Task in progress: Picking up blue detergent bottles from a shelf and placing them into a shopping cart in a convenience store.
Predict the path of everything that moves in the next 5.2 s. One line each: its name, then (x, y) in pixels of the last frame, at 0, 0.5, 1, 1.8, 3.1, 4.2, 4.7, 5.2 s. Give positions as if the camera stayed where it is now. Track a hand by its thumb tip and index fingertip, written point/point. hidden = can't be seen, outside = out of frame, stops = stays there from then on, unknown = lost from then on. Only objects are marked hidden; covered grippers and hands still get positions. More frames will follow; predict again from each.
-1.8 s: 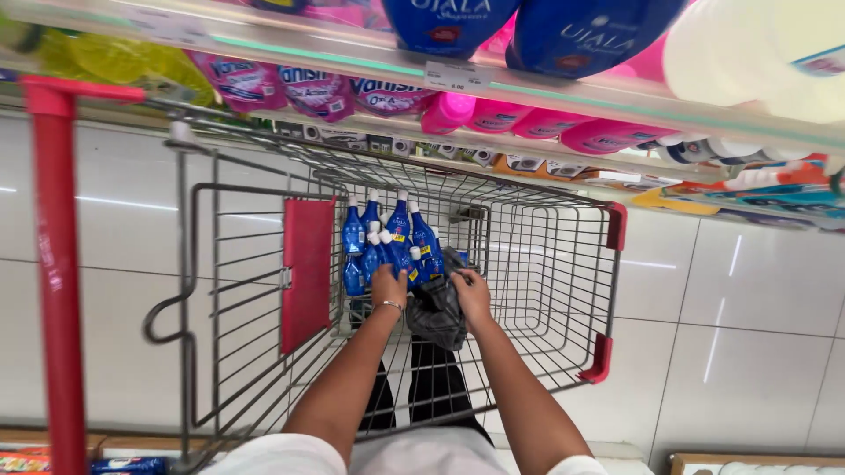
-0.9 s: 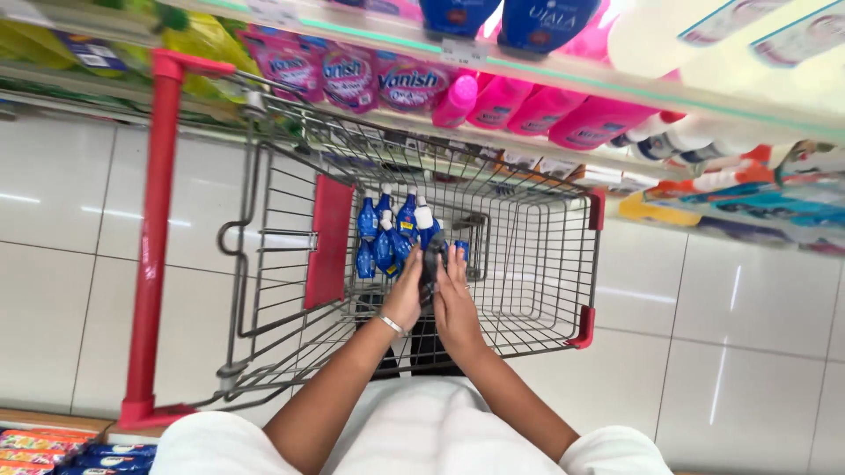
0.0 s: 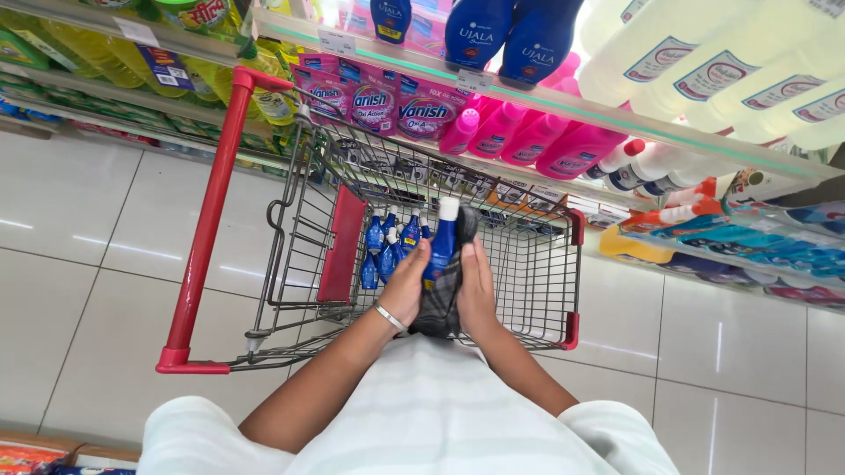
dark plaid cloth: (446, 284) (455, 245) (428, 262) (475, 277) (475, 277) (475, 277) (475, 277) (463, 258)
small blue Ujala bottle: (442, 243) (446, 274) (451, 260) (455, 216) outside (408, 38) stops
left hand: (421, 243)/(443, 237) (441, 241)/(471, 243) (442, 244)/(470, 251) (450, 227)/(448, 209) (425, 15)/outside (390, 280)/(389, 281) (391, 272)/(392, 275) (411, 257)/(411, 263)
right hand: (467, 253)/(468, 238) (463, 261)/(469, 221) (450, 279)/(455, 243) (454, 250)/(471, 217) (420, 28)/outside (409, 274)/(415, 258) (397, 277)/(407, 258) (459, 283)/(470, 260)

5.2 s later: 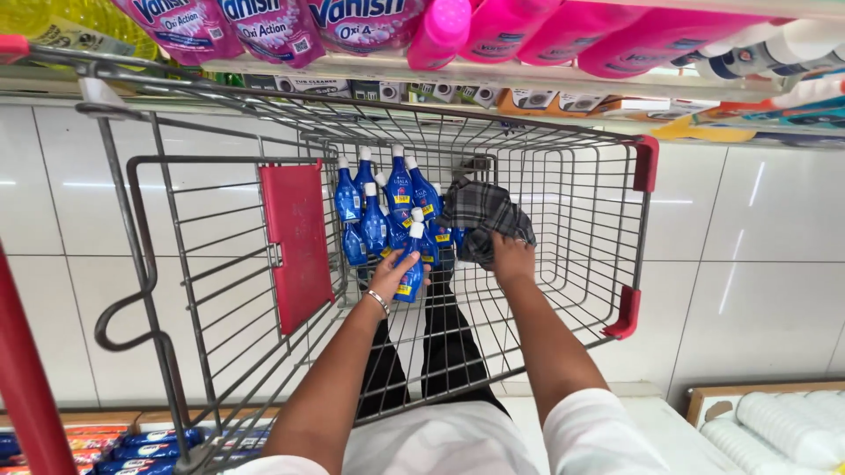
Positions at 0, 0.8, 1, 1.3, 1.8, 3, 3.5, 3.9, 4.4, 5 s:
dark plaid cloth: (485, 218) (427, 266) (469, 294) (478, 281) (391, 309) (449, 326) (488, 311) (478, 381) (463, 333) (449, 361)
small blue Ujala bottle: (411, 268) (462, 389) (434, 404) (444, 435) (450, 427) (417, 338) (438, 356) (428, 389) (438, 402) (423, 429)
left hand: (414, 250)/(417, 251) (437, 308)/(465, 286) (417, 321)/(455, 300) (421, 331)/(453, 326) (438, 339)/(432, 318) (389, 307)/(433, 293) (407, 316)/(423, 286) (401, 325)/(446, 314) (415, 332)/(449, 320) (408, 353)/(446, 358)
right hand: (482, 260)/(493, 229) (472, 336)/(458, 309) (458, 392)/(451, 360) (470, 324)/(458, 307) (474, 318)/(459, 306) (440, 377)/(442, 321) (474, 340)/(480, 320) (488, 378)/(485, 353) (458, 372)/(454, 355) (454, 384)/(449, 365)

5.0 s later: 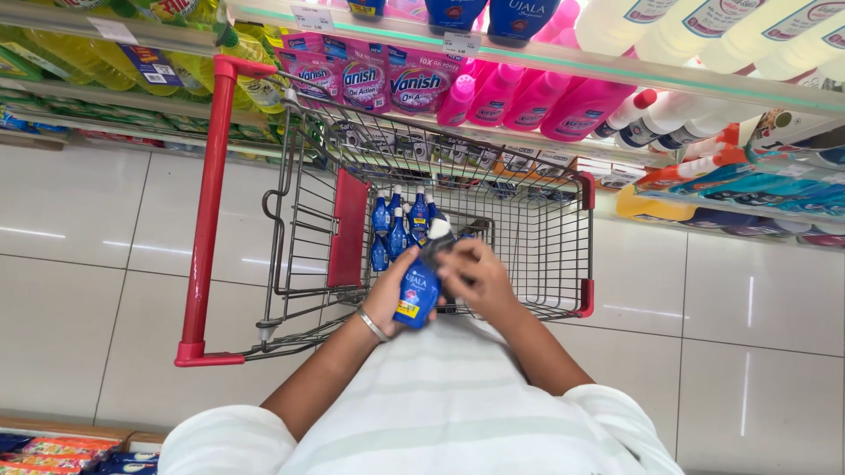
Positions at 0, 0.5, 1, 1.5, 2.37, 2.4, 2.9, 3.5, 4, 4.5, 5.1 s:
dark plaid cloth: (440, 251) (422, 259) (488, 256) (503, 255) stops
small blue Ujala bottle: (366, 7) (366, 7) (366, 7) (366, 7) (366, 7) (366, 7) (366, 7) (366, 7) outside outside outside
small blue Ujala bottle: (421, 281) (417, 249) (448, 261) (412, 183) (364, 4) (365, 3) outside (373, 19) (377, 33) (379, 42) (379, 28)
left hand: (413, 245)/(438, 256) (404, 226)/(428, 235) (445, 241)/(454, 235) (401, 178)/(409, 161) (358, 9)/outside (360, 9)/outside (376, 17)/outside outside outside/(362, 14) outside outside
right hand: (443, 274)/(440, 257) (422, 289)/(418, 270) (497, 248)/(514, 234) (416, 212)/(432, 173) (374, 46)/(390, 14) (374, 46)/(391, 14) (378, 32)/(391, 2) outside outside outside outside

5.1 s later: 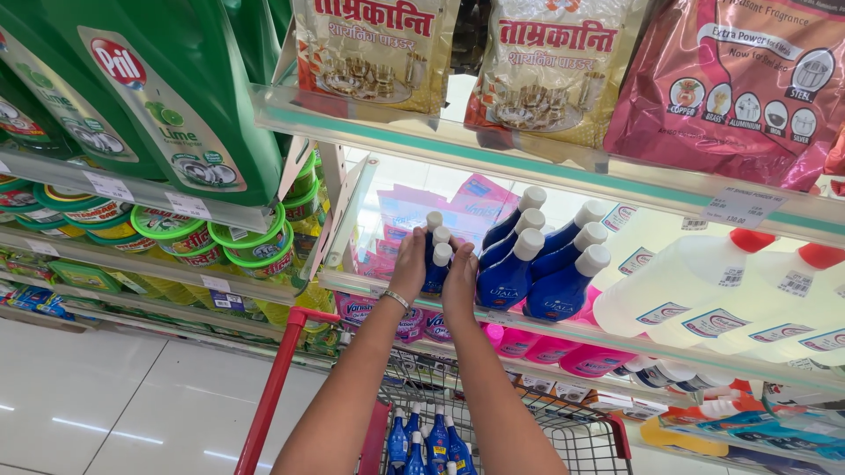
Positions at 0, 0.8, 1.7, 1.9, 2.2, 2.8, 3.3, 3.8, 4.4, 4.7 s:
small blue Ujala bottle: (436, 251) (450, 235) (446, 208) (442, 203) (445, 198) (451, 187) (456, 178) hidden hidden hidden
small blue Ujala bottle: (437, 269) (448, 252) (448, 226) (450, 219) (457, 203) (459, 198) (462, 194) hidden hidden hidden
small blue Ujala bottle: (432, 232) (453, 221) (443, 199) (439, 193) (442, 187) (448, 176) (453, 168) hidden hidden hidden
left hand: (415, 229)/(426, 229) (432, 235)/(431, 225) (430, 209)/(431, 201) (429, 204)/(429, 194) (442, 190)/(441, 181) (461, 220)/(463, 214) (438, 182)/(424, 167) (450, 333)/(452, 318) outside/(439, 468) outside/(441, 467)
right hand: (471, 244)/(444, 237) (471, 243)/(461, 230) (472, 219)/(462, 207) (474, 215)/(467, 205) (476, 194)/(465, 185) (469, 199)/(463, 197) (480, 204)/(481, 201) (488, 354)/(480, 340) (460, 473)/(467, 454) outside/(464, 465)

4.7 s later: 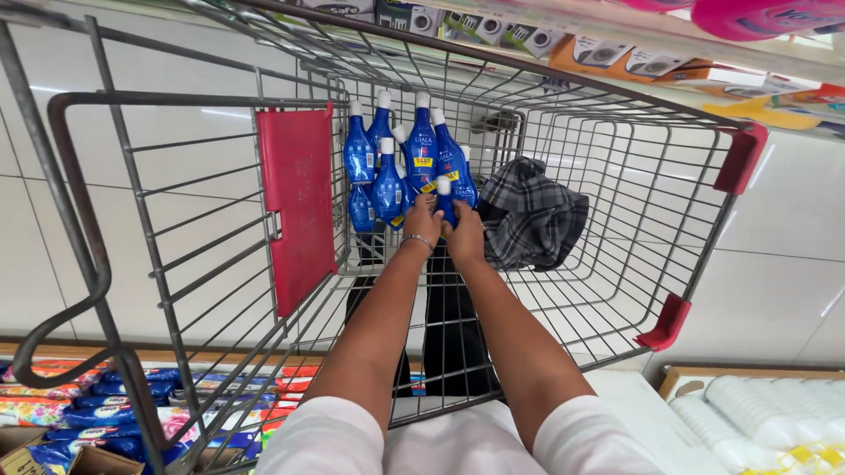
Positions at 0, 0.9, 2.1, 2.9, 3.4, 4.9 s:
dark plaid cloth: (531, 215) (512, 221) (509, 467) (501, 459) (488, 460) (471, 463)
small blue Ujala bottle: (445, 207) (435, 222) (459, 356) (460, 383) (454, 367) (435, 375)
left hand: (440, 213)/(429, 194) (424, 192)/(452, 195) (434, 352)/(476, 310) (440, 355)/(472, 337) (447, 353)/(483, 328) (427, 346)/(462, 338)
right hand: (443, 224)/(456, 201) (519, 178)/(524, 170) (459, 447)/(435, 449) (490, 401)/(486, 395) (479, 407)/(477, 389) (449, 430)/(445, 411)

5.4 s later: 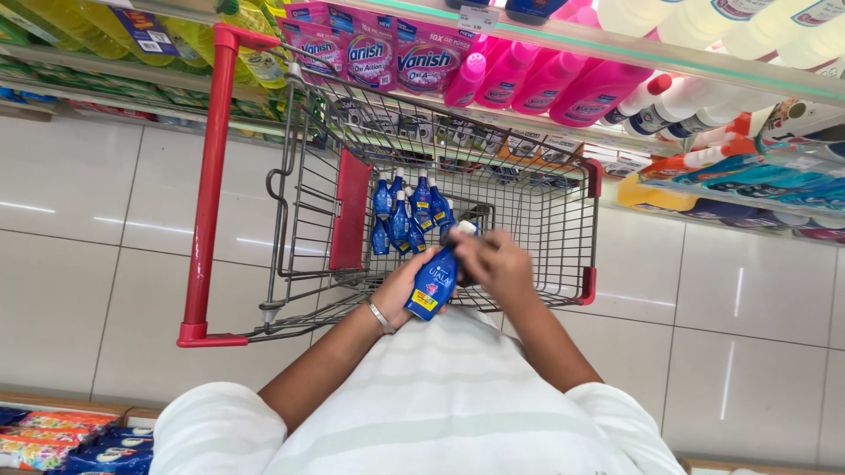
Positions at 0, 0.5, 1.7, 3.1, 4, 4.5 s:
dark plaid cloth: (461, 251) (463, 232) (468, 236) (446, 192) stops
small blue Ujala bottle: (436, 280) (444, 291) (423, 199) outside outside hidden
left hand: (426, 246)/(450, 253) (449, 259)/(460, 276) (423, 211)/(423, 195) outside (399, 34)/(387, 22) (415, 207)/(410, 201)
right hand: (451, 266)/(445, 245) (470, 246)/(473, 237) (481, 216)/(488, 221) outside (419, 61)/(414, 11) (436, 207)/(442, 199)

